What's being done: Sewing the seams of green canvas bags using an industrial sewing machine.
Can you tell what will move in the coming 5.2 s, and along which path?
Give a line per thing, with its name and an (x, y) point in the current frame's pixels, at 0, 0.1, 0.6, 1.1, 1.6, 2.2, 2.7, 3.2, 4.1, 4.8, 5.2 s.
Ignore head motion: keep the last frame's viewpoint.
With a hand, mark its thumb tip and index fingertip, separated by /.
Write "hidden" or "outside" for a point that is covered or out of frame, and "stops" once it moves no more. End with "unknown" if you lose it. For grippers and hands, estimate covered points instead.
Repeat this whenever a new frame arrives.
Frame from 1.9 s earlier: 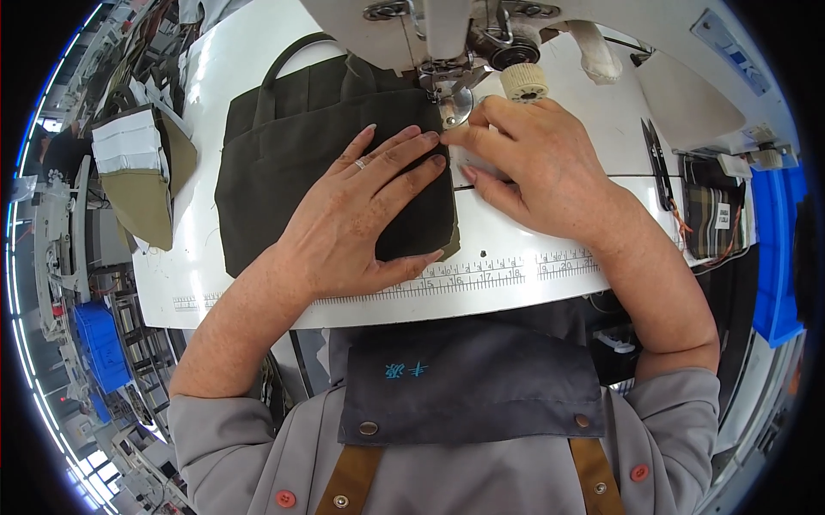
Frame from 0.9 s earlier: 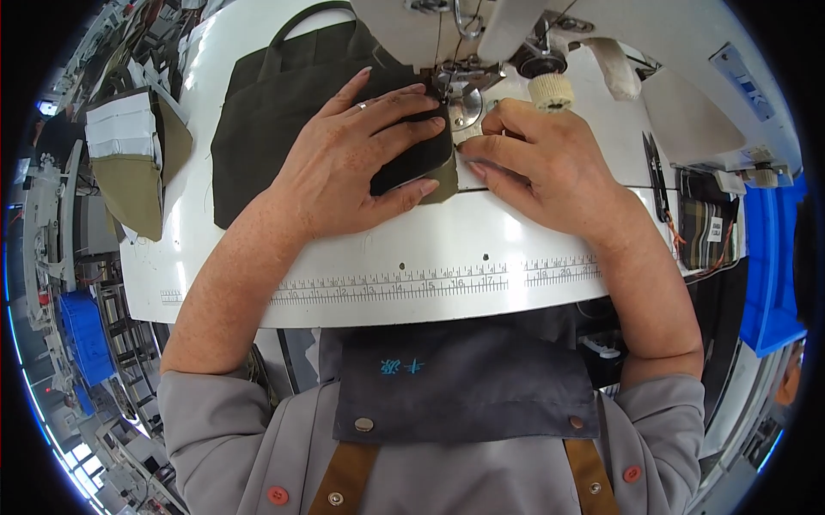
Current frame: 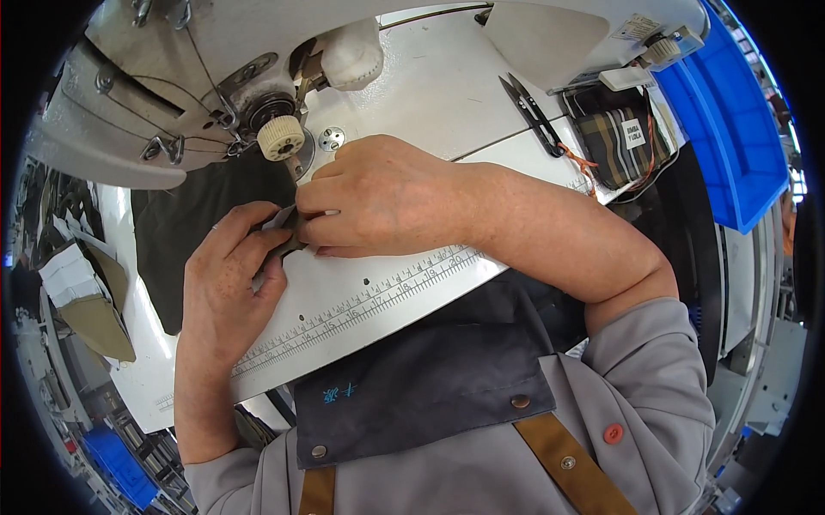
dark green canvas bag with handle: (206, 232) (205, 230) (206, 234) (199, 221) (201, 219) (200, 221) (200, 222) (203, 217) (182, 188) (181, 195) (229, 285)
left hand: (277, 261)/(280, 236) (274, 250)/(274, 232) (276, 251)/(272, 250) (278, 241)/(277, 243) (286, 247)/(285, 249) (287, 246)/(281, 250) (289, 247)/(287, 235) (284, 257)/(306, 222) (250, 195)/(284, 165) (248, 197)/(279, 157) (288, 215)/(283, 178)
right hand: (330, 247)/(328, 233) (326, 242)/(314, 231) (329, 230)/(329, 221) (322, 214)/(308, 207) (328, 213)/(318, 209) (336, 216)/(318, 207) (326, 216)/(318, 208) (333, 227)/(327, 223) (317, 189)/(304, 165) (315, 182)/(305, 159) (320, 176)/(313, 163)

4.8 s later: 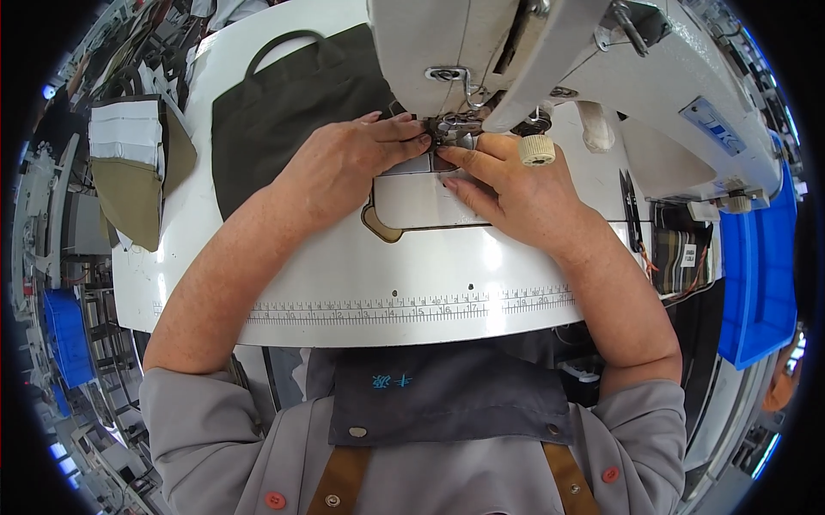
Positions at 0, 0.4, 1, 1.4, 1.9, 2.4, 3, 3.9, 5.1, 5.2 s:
dark green canvas bag with handle: (309, 118) (312, 227) (326, 231) (325, 229) (321, 239) (328, 248) (335, 252) (344, 259) (354, 256) (353, 257)
left hand: (373, 157)/(419, 138) (405, 193)/(410, 158) (409, 180)/(412, 143) (406, 173)/(406, 135) (431, 191)/(422, 143) (390, 377)/(405, 282) (296, 307)/(345, 276) (415, 210)/(433, 160) (417, 347)/(448, 299) (410, 344)/(441, 304)
right hand: (450, 179)/(449, 155) (456, 176)/(453, 161) (449, 173)/(459, 168) (641, 223)/(645, 216) (680, 224)/(697, 217) (588, 245)/(601, 221) (453, 308)/(455, 261) (442, 298)/(444, 252) (464, 336)/(461, 327) (462, 330)/(462, 326)

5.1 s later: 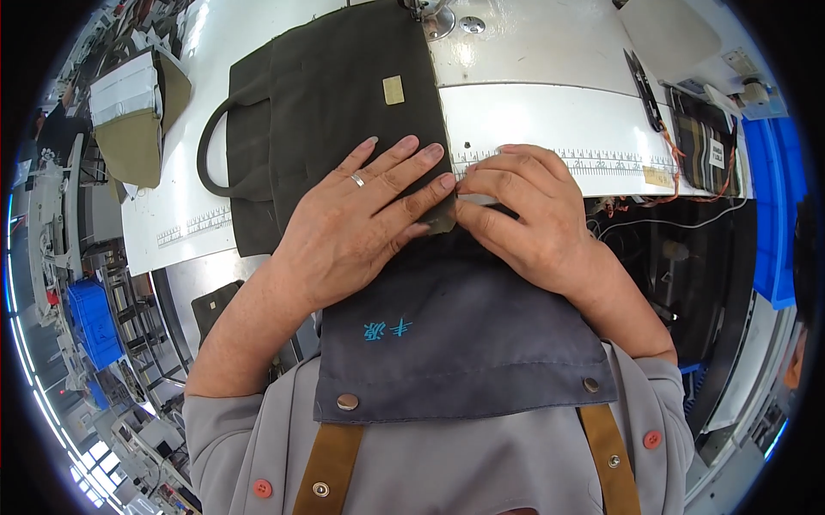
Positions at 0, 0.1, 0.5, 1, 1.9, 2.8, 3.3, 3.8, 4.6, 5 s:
dark green canvas bag with handle: (342, 135) (340, 136) (343, 138) (336, 124) (338, 123) (326, 83) (321, 46) (320, 53) (320, 37) (312, 13)
left hand: (420, 237)/(448, 173) (413, 235)/(441, 179) (417, 220)/(430, 197) (418, 195)/(420, 180) (420, 238)/(422, 204) (423, 110)/(429, 62) (408, 64)/(406, 32) (373, 103)/(398, 65) (368, 101)/(419, 83) (358, 55)/(414, 39)
right hand: (473, 221)/(466, 204) (469, 214)/(466, 202) (465, 213)/(470, 198) (445, 196)/(452, 181) (463, 214)/(460, 206) (453, 149)/(465, 137) (431, 91)/(444, 79) (416, 83)/(423, 76) (451, 82)/(451, 74) (451, 65)/(441, 39)

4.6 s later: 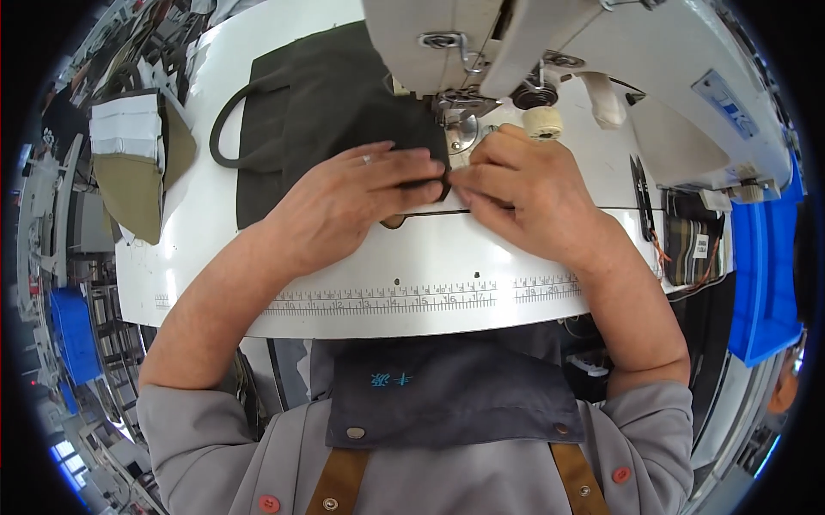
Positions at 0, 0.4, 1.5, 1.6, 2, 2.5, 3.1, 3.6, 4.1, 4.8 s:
dark green canvas bag with handle: (338, 126) (330, 91) (307, 121) (306, 121) (304, 142) (335, 236) (345, 225) (343, 218) (337, 193) (336, 163)
left hand: (380, 202)/(432, 190) (372, 147)/(431, 136) (379, 150)/(425, 117) (379, 149)/(425, 116) (398, 167)/(428, 117) (420, 196)/(433, 137) (426, 188)/(433, 125) (435, 259)/(438, 180) (411, 220)/(436, 162) (418, 221)/(431, 168)
right hand: (464, 195)/(466, 187) (465, 170)/(458, 140) (461, 168)/(453, 142) (461, 168)/(454, 142) (461, 168)/(457, 140) (464, 164)/(458, 141) (469, 162)/(457, 144) (484, 205)/(467, 196) (477, 175)/(461, 159) (473, 185)/(459, 172)

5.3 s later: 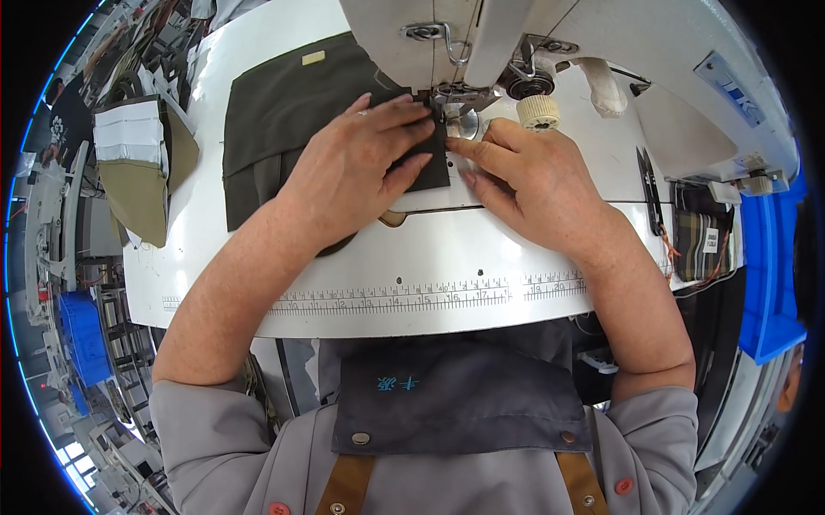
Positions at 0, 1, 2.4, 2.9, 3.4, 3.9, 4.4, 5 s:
dark green canvas bag with handle: (333, 133) (322, 188) (162, 377) (148, 361) (219, 374) (223, 354) (217, 359) (217, 359)
dark green canvas bag with handle: (130, 167) (130, 167) (130, 167) (130, 167) (130, 167) (130, 167) (130, 167) (156, 152)
left hand: (417, 158)/(429, 122) (353, 342)/(359, 260) (111, 430)/(123, 421) (120, 395)/(130, 394) (167, 378)/(178, 392) (206, 402)/(205, 410) (157, 307)/(150, 309) (162, 96)/(160, 74)
right hand: (474, 174)/(460, 151) (479, 157)/(472, 140) (512, 115)/(492, 98) (529, 112)/(509, 94) (534, 111)/(517, 93) (537, 109)/(518, 92) (529, 121)/(509, 103) (513, 153)/(497, 136)

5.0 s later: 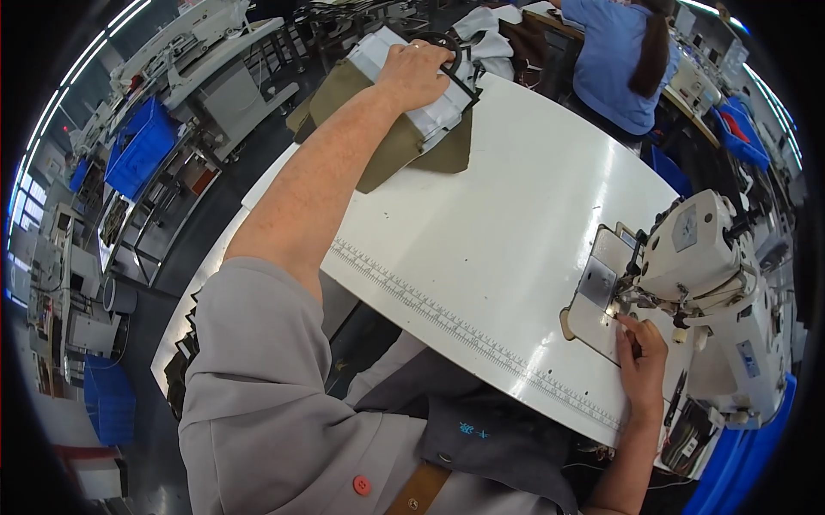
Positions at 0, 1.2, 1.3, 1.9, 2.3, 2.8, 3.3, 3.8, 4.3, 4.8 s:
dark green canvas bag with handle: (387, 109) (542, 332) (517, 334) (509, 312) (513, 327) (515, 327) (517, 321) (527, 310) (535, 292) (535, 290)
left hand: (435, 80)/(445, 62) (555, 210)/(520, 208) (541, 211)/(528, 208) (559, 336)/(579, 302) (574, 332)/(569, 321) (571, 327)/(568, 319) (580, 317)/(573, 311) (574, 330)/(591, 299) (588, 311)/(603, 280) (587, 310)/(601, 280)
right hand: (622, 334)/(622, 318) (613, 332)/(614, 316) (612, 329)/(613, 314) (604, 337)/(606, 317) (593, 343)/(592, 331) (599, 345)/(599, 334) (599, 348)/(597, 333) (598, 338)/(601, 316) (598, 332)/(607, 310) (607, 326)/(617, 310)

